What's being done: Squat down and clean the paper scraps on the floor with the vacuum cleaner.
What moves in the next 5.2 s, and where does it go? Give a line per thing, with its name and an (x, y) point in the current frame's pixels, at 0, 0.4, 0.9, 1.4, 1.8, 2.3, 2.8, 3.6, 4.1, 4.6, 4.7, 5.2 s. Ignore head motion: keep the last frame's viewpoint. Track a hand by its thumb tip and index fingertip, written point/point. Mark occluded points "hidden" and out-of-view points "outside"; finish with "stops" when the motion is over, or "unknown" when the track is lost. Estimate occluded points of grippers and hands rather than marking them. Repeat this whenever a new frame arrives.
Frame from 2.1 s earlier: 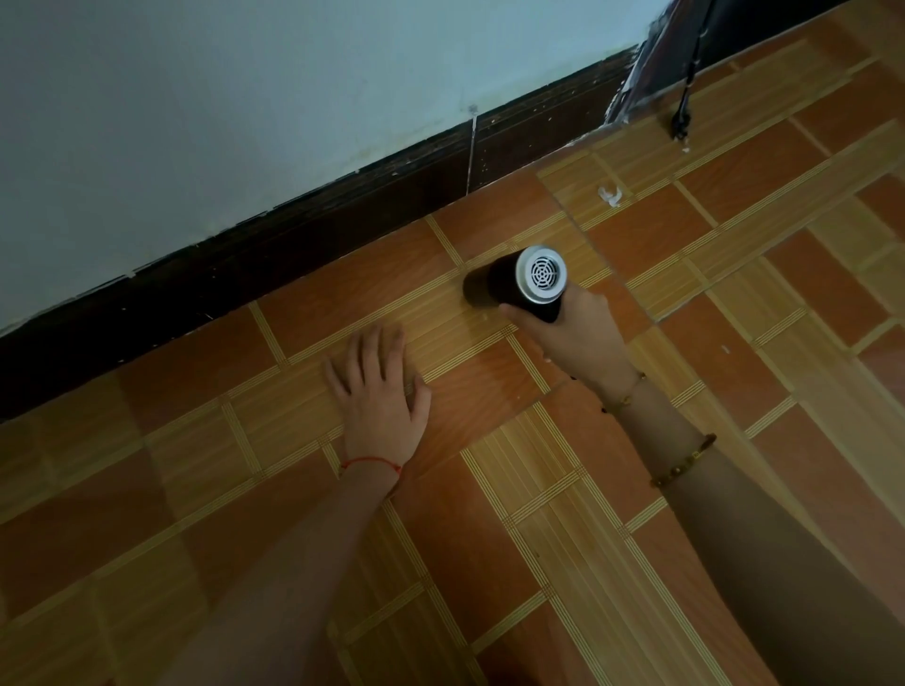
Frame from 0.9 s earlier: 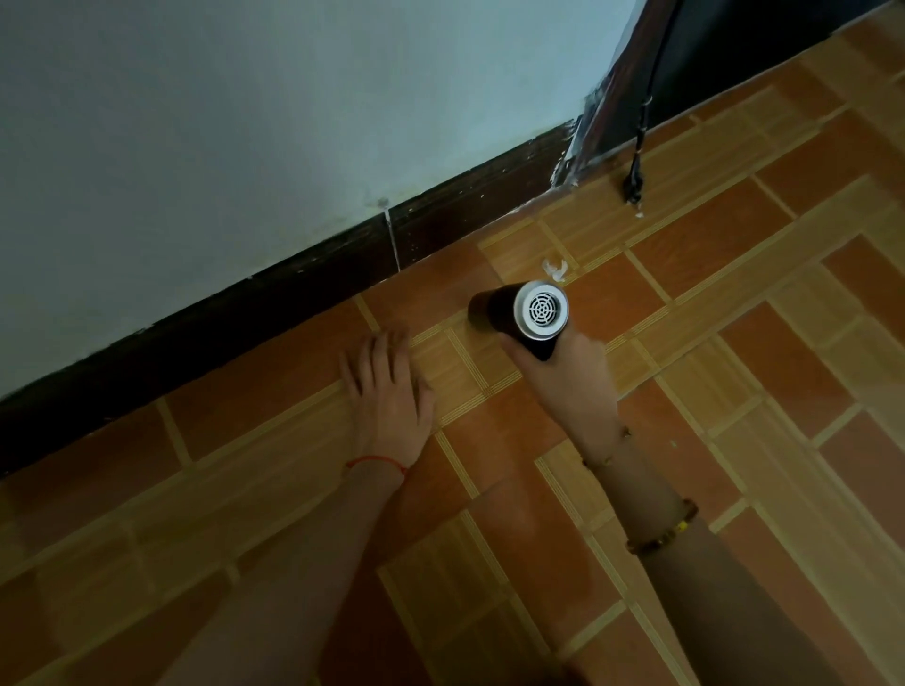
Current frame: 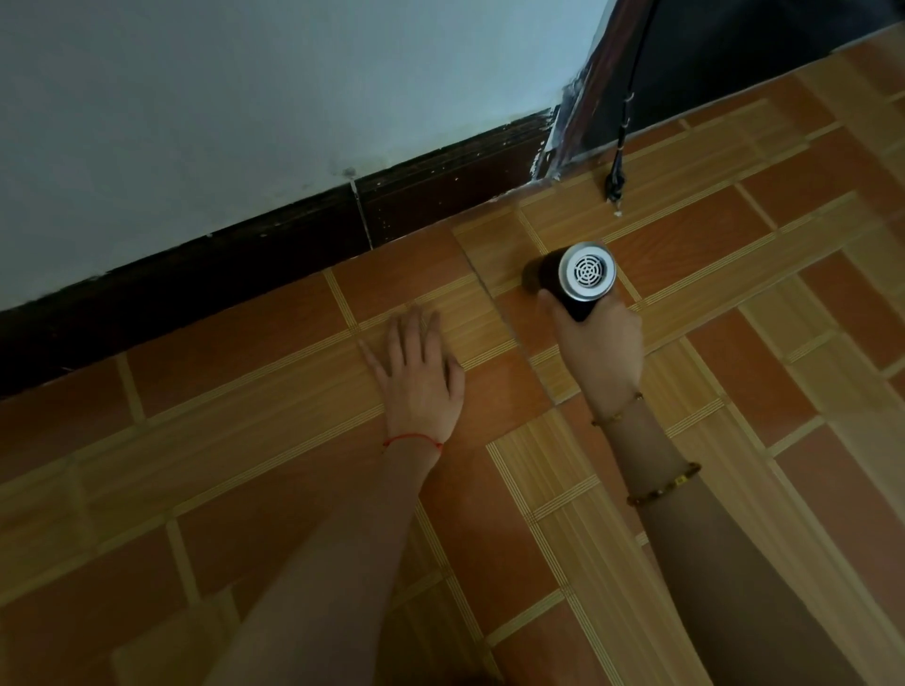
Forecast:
black handheld vacuum cleaner: (570, 276) (566, 273) (534, 277) (489, 222) (543, 194) (548, 220) (522, 325) (577, 360) (489, 385) (334, 377) (292, 393) (186, 393)
left hand: (450, 356)/(433, 319) (449, 356)/(433, 318) (452, 358)/(433, 319) (445, 363)/(431, 318) (445, 362)/(431, 319) (446, 363)/(430, 321) (426, 379)/(416, 348) (422, 397)/(412, 358) (391, 418)/(374, 379) (256, 485)/(236, 447) (230, 500)/(206, 463) (206, 521)/(172, 487)
right hand: (540, 286)/(587, 280) (539, 288)/(573, 291) (513, 304)/(540, 307) (467, 243)/(492, 246) (516, 211)/(552, 213) (523, 238)/(555, 237) (502, 351)/(530, 333) (556, 381)/(592, 364) (472, 413)/(502, 370) (318, 412)/(346, 366) (278, 430)/(306, 390) (173, 436)/(201, 370)

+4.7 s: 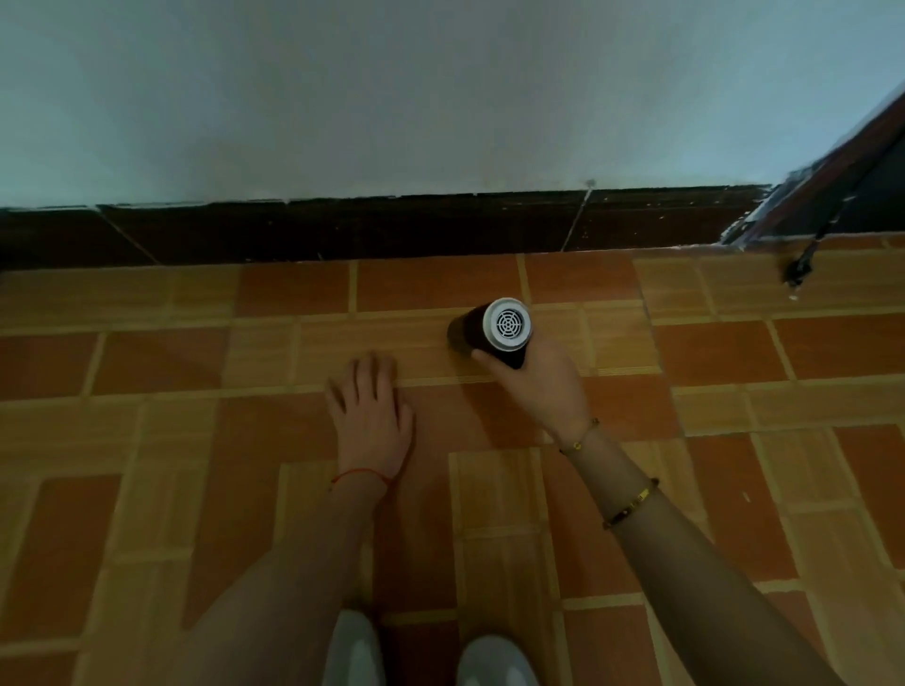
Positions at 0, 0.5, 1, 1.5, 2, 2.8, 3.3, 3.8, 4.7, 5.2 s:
black handheld vacuum cleaner: (491, 330) (415, 301) (366, 281) (357, 267) (290, 266) (145, 273) (254, 249) (139, 314) outside outside
left hand: (402, 395)/(386, 363) (372, 405)/(356, 371) (374, 405)/(357, 368) (348, 404)/(343, 367) (202, 392)/(203, 352) (204, 414)/(197, 383) (200, 413)/(195, 383) (144, 468)/(122, 448) (127, 487)/(93, 469) (126, 487)/(95, 470)
right hand: (476, 351)/(496, 334) (399, 326)/(426, 290) (350, 302)/(375, 269) (339, 286)/(372, 256) (265, 287)/(302, 256) (128, 298)/(158, 257) (236, 276)/(269, 239) (126, 347)/(155, 307) outside outside/(13, 295)

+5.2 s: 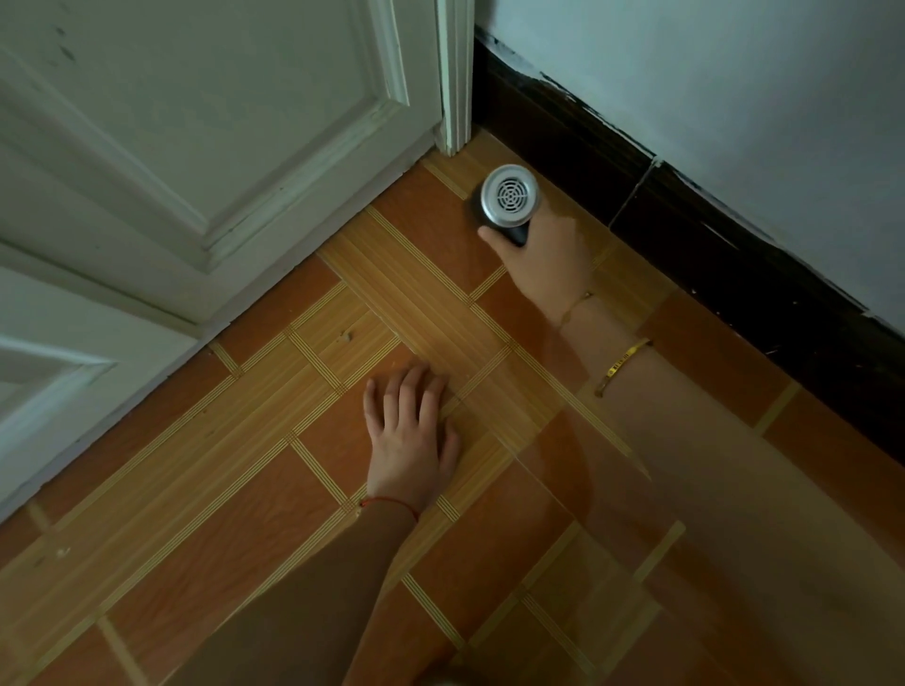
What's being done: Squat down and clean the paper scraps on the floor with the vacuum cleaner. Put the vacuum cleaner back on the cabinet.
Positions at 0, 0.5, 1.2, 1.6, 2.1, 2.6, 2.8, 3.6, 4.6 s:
black handheld vacuum cleaner: (502, 202) (543, 302) (593, 496) (734, 539) (793, 653) outside outside outside (865, 648)
left hand: (449, 419)/(436, 378) (452, 420)/(436, 377) (469, 447)/(468, 408) (554, 492)/(557, 448) (616, 518)/(633, 481) (673, 562)/(684, 520) (692, 572)/(701, 531) (879, 641)/(853, 614) (820, 597)/(780, 558)
right hand: (479, 229)/(517, 198) (525, 337)/(545, 301) (578, 534)/(587, 466) (708, 562)/(734, 531) (770, 683)/(791, 633) outside outside outside outside/(818, 679)

